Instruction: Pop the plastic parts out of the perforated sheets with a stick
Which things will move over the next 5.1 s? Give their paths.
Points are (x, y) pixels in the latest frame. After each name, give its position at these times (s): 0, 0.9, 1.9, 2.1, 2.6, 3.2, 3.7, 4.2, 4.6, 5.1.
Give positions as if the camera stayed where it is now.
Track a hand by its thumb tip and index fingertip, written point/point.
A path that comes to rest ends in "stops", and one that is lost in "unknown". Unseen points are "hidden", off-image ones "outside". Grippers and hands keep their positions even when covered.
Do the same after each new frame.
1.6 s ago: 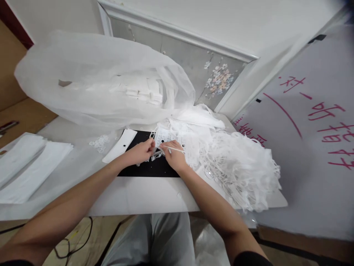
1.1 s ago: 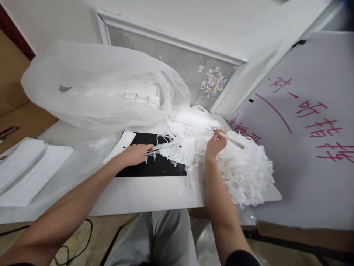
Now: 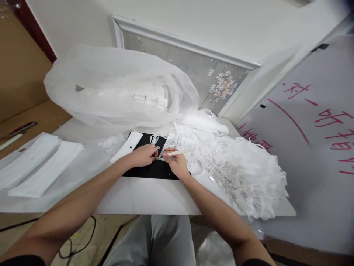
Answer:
white stick tool: (178, 152) (172, 155) (190, 148) (201, 144) (246, 152) (220, 148) (191, 148) (186, 152) (196, 148) (207, 144)
perforated white plastic sheet: (175, 146) (170, 146) (171, 146) (176, 149) (173, 161) (167, 159) (167, 164) stops
tangle of white plastic trim strands: (154, 143) (151, 151) (154, 149) (156, 150) (152, 155) (150, 154) (139, 150) stops
left hand: (154, 158)/(155, 159) (156, 159)/(156, 159) (159, 155)/(157, 157) (156, 156)/(155, 158) (141, 162)/(141, 163) (163, 150)/(161, 135) (169, 152)/(168, 153) (167, 148)/(167, 150) (169, 153)/(167, 148) (166, 149)/(163, 157)
right hand: (163, 154)/(162, 154) (161, 156)/(157, 157) (174, 146)/(171, 148) (185, 140)/(182, 144) (234, 136)/(231, 136) (203, 137)/(201, 135) (179, 145)/(178, 145) (172, 155)/(171, 155) (177, 149)/(175, 149) (191, 141)/(189, 139)

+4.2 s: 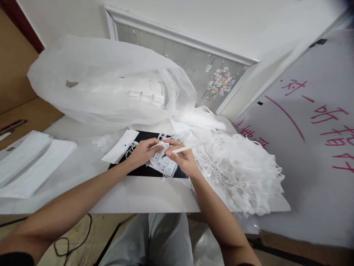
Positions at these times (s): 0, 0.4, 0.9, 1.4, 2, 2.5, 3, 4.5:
white stick tool: (182, 149) (192, 146) (203, 141) (204, 139) (185, 143) (182, 144) (183, 143) (190, 132)
white plastic strip with hole: (162, 149) (163, 146) (167, 151) (175, 149) (163, 144) (160, 146) (162, 144) (119, 146)
left hand: (164, 146)/(164, 148) (165, 151)/(164, 146) (162, 147)/(159, 155) (165, 155)/(158, 160) (151, 146)/(152, 145) (155, 147)/(146, 149) (155, 144)/(149, 145) (121, 135)/(117, 137)
right hand: (168, 153)/(167, 153) (173, 146)/(172, 146) (188, 138)/(186, 137) (193, 136)/(190, 136) (173, 149)/(173, 150) (171, 150)/(171, 151) (171, 149)/(170, 150) (182, 130)/(181, 132)

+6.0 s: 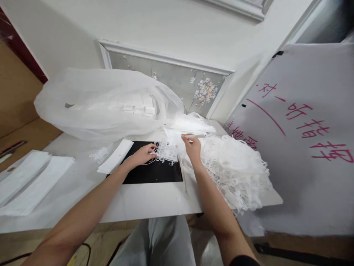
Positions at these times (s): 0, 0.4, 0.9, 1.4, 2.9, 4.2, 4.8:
white stick tool: (194, 136) (173, 144) (171, 146) (170, 147) (184, 142) (239, 141) (175, 144)
perforated white plastic sheet: (168, 150) (163, 150) (162, 151) (161, 152) (164, 150) (161, 154) (156, 157)
tangle of white plastic trim strands: (150, 156) (145, 158) (142, 158) (142, 159) (143, 158) (150, 151) (147, 151)
left hand: (158, 155)/(158, 149) (157, 154)/(158, 153) (156, 155)/(157, 154) (157, 155)/(156, 154) (159, 152)/(157, 155) (148, 149)/(150, 144) (156, 161)/(149, 157)
right hand: (183, 136)/(182, 136) (161, 151)/(164, 156) (160, 151)/(166, 158) (159, 153)/(162, 158) (169, 143)/(167, 145) (223, 132)/(221, 133) (163, 147)/(162, 149)

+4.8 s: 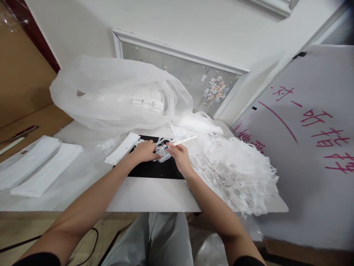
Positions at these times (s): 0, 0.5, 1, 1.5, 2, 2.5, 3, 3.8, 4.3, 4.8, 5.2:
white stick tool: (183, 141) (176, 142) (172, 145) (170, 146) (167, 149) (166, 155) (189, 140) (259, 156) (194, 143) (180, 144) (176, 145)
perforated white plastic sheet: (163, 153) (162, 153) (160, 153) (160, 154) (160, 154) (159, 152) (170, 145) hidden hidden hidden hidden
tangle of white plastic trim strands: (153, 146) (150, 151) (150, 152) (150, 152) (150, 153) (150, 153) (154, 151) (159, 148) (140, 151) stops
left hand: (161, 157)/(155, 152) (157, 156)/(155, 155) (155, 154)/(155, 156) (155, 154)/(156, 156) (155, 154)/(155, 156) (154, 153)/(157, 156) (155, 155)/(154, 159) (145, 146)/(145, 143) (169, 144)/(168, 146) (168, 147)/(169, 148) (168, 145)/(168, 145)
right hand: (171, 144)/(169, 145) (164, 148)/(162, 149) (162, 150)/(160, 151) (161, 150)/(159, 152) (158, 152)/(158, 152) (158, 153)/(156, 157) (179, 139)/(178, 142) (248, 136)/(244, 137) (178, 141)/(177, 142) (183, 137)/(183, 138) (182, 137)/(180, 139)

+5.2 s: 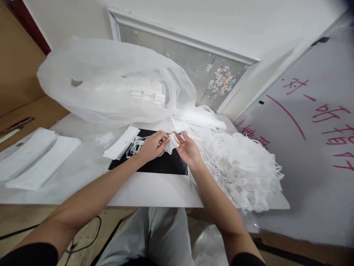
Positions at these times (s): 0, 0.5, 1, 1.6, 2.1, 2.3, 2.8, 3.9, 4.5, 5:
white stick tool: (177, 140) (194, 135) (202, 134) (202, 133) (195, 135) (194, 135) (193, 135) (146, 119) (175, 135) (182, 134)
white plastic strip with hole: (171, 144) (170, 144) (172, 145) (171, 134) (169, 135) (169, 135) (167, 135) (122, 142) stops
left hand: (169, 140)/(169, 140) (168, 139)/(169, 139) (174, 145)/(172, 139) (160, 133)/(158, 132) (157, 135)/(157, 134) (157, 135)/(157, 133) (155, 131)/(156, 130) (111, 150)/(114, 148) (166, 145)/(161, 144) (173, 142)/(171, 149)
right hand: (183, 132)/(182, 134) (178, 138)/(174, 139) (186, 133)/(182, 133) (190, 133)/(188, 133) (182, 137)/(180, 138) (180, 138)/(178, 139) (181, 139)/(180, 141) (132, 128)/(135, 133) (164, 133)/(158, 134) (171, 130)/(165, 129)

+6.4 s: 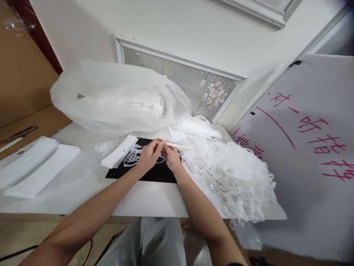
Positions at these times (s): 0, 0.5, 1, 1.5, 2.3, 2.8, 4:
white stick tool: (176, 146) (178, 144) (189, 143) (180, 145) (197, 140) (243, 138) (191, 161)
tangle of white plastic trim strands: (138, 155) (138, 155) (138, 155) (147, 153) (155, 151) (179, 146) hidden
left hand: (162, 144)/(163, 148) (165, 152)/(167, 151) (192, 195)/(184, 191) (183, 189)/(180, 187) (191, 230)/(209, 214) (178, 172)/(181, 166) (135, 145)/(131, 142)
right hand: (163, 142)/(158, 140) (167, 139)/(163, 137) (179, 135)/(176, 133) (170, 139)/(168, 138) (187, 132)/(191, 137) (243, 132)/(247, 132) (139, 145)/(146, 138)

